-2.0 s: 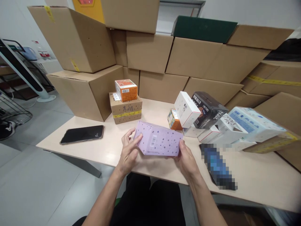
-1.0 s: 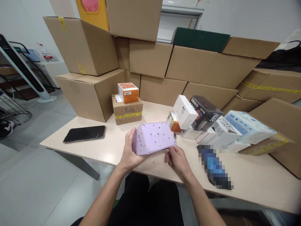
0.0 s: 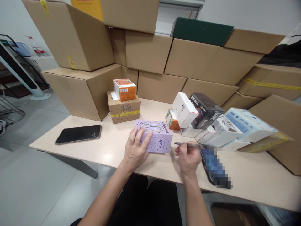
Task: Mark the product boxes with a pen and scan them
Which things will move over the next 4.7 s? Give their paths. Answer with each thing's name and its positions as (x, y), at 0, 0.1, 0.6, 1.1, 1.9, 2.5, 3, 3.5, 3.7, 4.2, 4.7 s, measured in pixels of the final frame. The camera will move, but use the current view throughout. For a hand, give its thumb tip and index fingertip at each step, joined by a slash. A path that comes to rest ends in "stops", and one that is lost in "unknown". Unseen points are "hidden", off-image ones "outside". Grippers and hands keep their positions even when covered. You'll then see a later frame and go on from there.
purple dotted box: (155, 136) (155, 137) (156, 135) (157, 134) (157, 135) (156, 135) (157, 133) (154, 128) (153, 128) (141, 126) (141, 126)
black and grey pen: (189, 145) (194, 155) (177, 166) (177, 166) (184, 168) (176, 156) stops
black handheld scanner: (215, 166) (215, 166) (215, 166) (215, 166) (215, 166) (215, 166) (211, 163) (205, 164) (197, 165) (160, 140) (158, 138)
left hand: (146, 145)/(151, 132) (147, 146)/(153, 133) (151, 145)/(156, 134) (152, 145)/(156, 134) (152, 145)/(156, 134) (150, 144)/(154, 131) (154, 141)/(152, 122) (151, 132)/(148, 117) (150, 131)/(146, 119) (150, 133)/(159, 132) (149, 130)/(157, 128)
right hand: (182, 142)/(183, 143) (188, 149)/(189, 149) (166, 152)/(167, 148) (166, 150)/(166, 147) (173, 151)/(173, 148) (179, 151)/(171, 144) (204, 166)/(226, 162) (201, 169)/(217, 161) (194, 171)/(209, 158) (154, 150)/(173, 139) (151, 149)/(168, 139)

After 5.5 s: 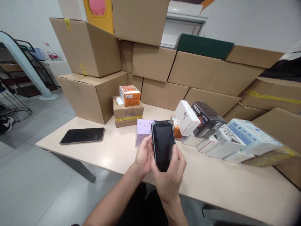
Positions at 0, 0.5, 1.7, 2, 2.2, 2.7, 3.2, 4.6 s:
purple dotted box: (144, 131) (144, 131) (153, 134) (152, 129) (157, 120) (165, 121) stops
black handheld scanner: (164, 144) (161, 146) (224, 178) (222, 177) (222, 176) (224, 179) stops
orange and white barcode box: (130, 95) (130, 95) (130, 95) (130, 95) (130, 95) (130, 95) (140, 122) (158, 150)
left hand: (153, 135)/(163, 133) (151, 135)/(161, 135) (142, 140)/(144, 120) (149, 139)/(144, 122) (161, 133)/(154, 118) (149, 98)/(142, 87) (147, 131)/(147, 117) (146, 160)/(148, 148)
right hand: (155, 155)/(175, 144) (153, 156)/(173, 146) (214, 183)/(238, 180) (212, 178)/(231, 178) (212, 177)/(231, 177) (212, 185)/(223, 180) (185, 175)/(188, 168) (166, 159)/(167, 151)

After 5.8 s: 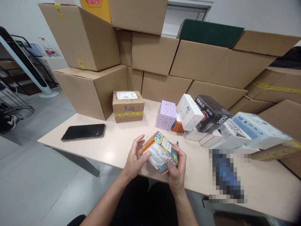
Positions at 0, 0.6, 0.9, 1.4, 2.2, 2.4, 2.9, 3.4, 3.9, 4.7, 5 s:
black and grey pen: (177, 144) (177, 151) (180, 155) (202, 154) (188, 143) (184, 141) (187, 140) (185, 149) (185, 155) stops
black handheld scanner: (226, 175) (226, 175) (226, 175) (226, 175) (226, 175) (226, 175) (226, 175) (226, 175) (226, 175) (219, 173) (195, 174)
orange and white barcode box: (159, 153) (151, 144) (155, 144) (158, 145) (157, 144) (157, 144) (158, 144) (160, 144) (160, 142) (153, 134) (153, 134)
left hand: (148, 151)/(144, 137) (153, 156)/(139, 135) (155, 154)/(145, 133) (156, 156)/(150, 135) (156, 157)/(155, 141) (156, 157)/(155, 141) (156, 157)/(155, 141) (157, 156)/(152, 136) (155, 152)/(149, 133) (143, 158)/(143, 151) (161, 169)/(169, 166)
right hand: (168, 160)/(172, 148) (172, 153)/(176, 145) (181, 152)/(177, 146) (198, 149)/(192, 145) (169, 140)/(167, 141) (168, 139)/(167, 142) (168, 139)/(167, 142) (185, 149)/(177, 140) (188, 152)/(185, 141) (211, 175)/(231, 174) (189, 183)/(209, 168)

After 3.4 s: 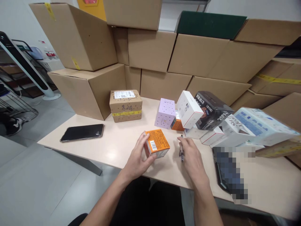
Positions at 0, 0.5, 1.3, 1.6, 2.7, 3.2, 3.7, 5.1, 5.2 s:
black handheld scanner: (229, 172) (229, 172) (220, 172) (194, 174) (165, 171) (164, 170) (164, 168) (228, 171) (226, 171)
orange and white barcode box: (157, 144) (157, 141) (150, 133) (150, 133) (150, 133) (150, 133) (150, 133) (156, 142) (156, 142)
left hand: (155, 155)/(149, 135) (153, 151)/(147, 132) (140, 158)/(140, 150) (158, 169)/(167, 165) (152, 151)/(163, 140) (151, 151)/(160, 138) (152, 149)/(168, 144) (157, 153)/(146, 127) (157, 151)/(145, 127)
right hand: (184, 147)/(176, 138) (188, 150)/(184, 139) (211, 173)/(233, 172) (188, 183)/(209, 167) (158, 179)/(183, 167) (156, 179)/(182, 166) (157, 178)/(183, 166) (216, 173)/(241, 171) (214, 171)/(237, 169)

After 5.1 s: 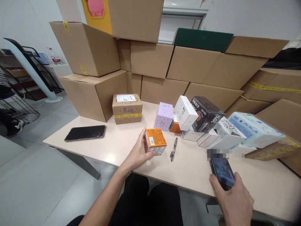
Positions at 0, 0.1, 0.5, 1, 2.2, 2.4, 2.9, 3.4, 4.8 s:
black and grey pen: (174, 149) (174, 149) (174, 149) (174, 149) (174, 149) (174, 149) (174, 149) (174, 149) (194, 156)
orange and white barcode box: (155, 141) (155, 141) (158, 140) (171, 107) stops
small cardboard box with yellow tape: (127, 109) (127, 109) (127, 109) (127, 109) (146, 133) (145, 131) (141, 130) (145, 133) (146, 131)
left hand: (156, 151)/(146, 128) (156, 150)/(145, 128) (154, 141)/(144, 128) (122, 115)/(120, 102) (125, 139)/(125, 133) (126, 142)/(115, 132) (124, 137)/(124, 130) (122, 137)/(127, 133) (143, 149)/(146, 142)
right hand: (212, 173)/(235, 172) (209, 171)/(231, 169) (156, 155)/(162, 141) (167, 109)/(175, 104) (156, 160)/(156, 148) (158, 157)/(157, 149) (153, 151)/(157, 138) (145, 173)/(146, 156) (185, 150)/(186, 151)

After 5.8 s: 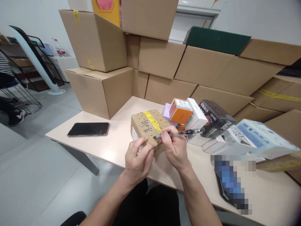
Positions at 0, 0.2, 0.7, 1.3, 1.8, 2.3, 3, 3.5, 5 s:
black and grey pen: (179, 134) (179, 134) (183, 136) (195, 167) stops
black handheld scanner: (231, 183) (231, 183) (231, 183) (231, 183) (231, 183) (224, 178) (174, 168) (176, 165) (222, 182)
small cardboard box with yellow tape: (150, 129) (150, 129) (151, 131) (156, 132) (157, 133) (161, 123) stops
left hand: (149, 152)/(153, 145) (149, 152)/(153, 145) (149, 151)/(154, 144) (148, 148)/(152, 141) (147, 148)/(151, 140) (145, 160)/(147, 154) (147, 145)/(162, 137) (150, 143)/(164, 136) (147, 155)/(156, 150)
right hand: (163, 131)/(161, 137) (163, 131)/(161, 138) (167, 130)/(165, 136) (193, 162)/(184, 150) (200, 168)/(208, 159) (213, 179)/(237, 181) (160, 172)/(188, 155) (161, 169)/(186, 154) (195, 179)/(237, 174)

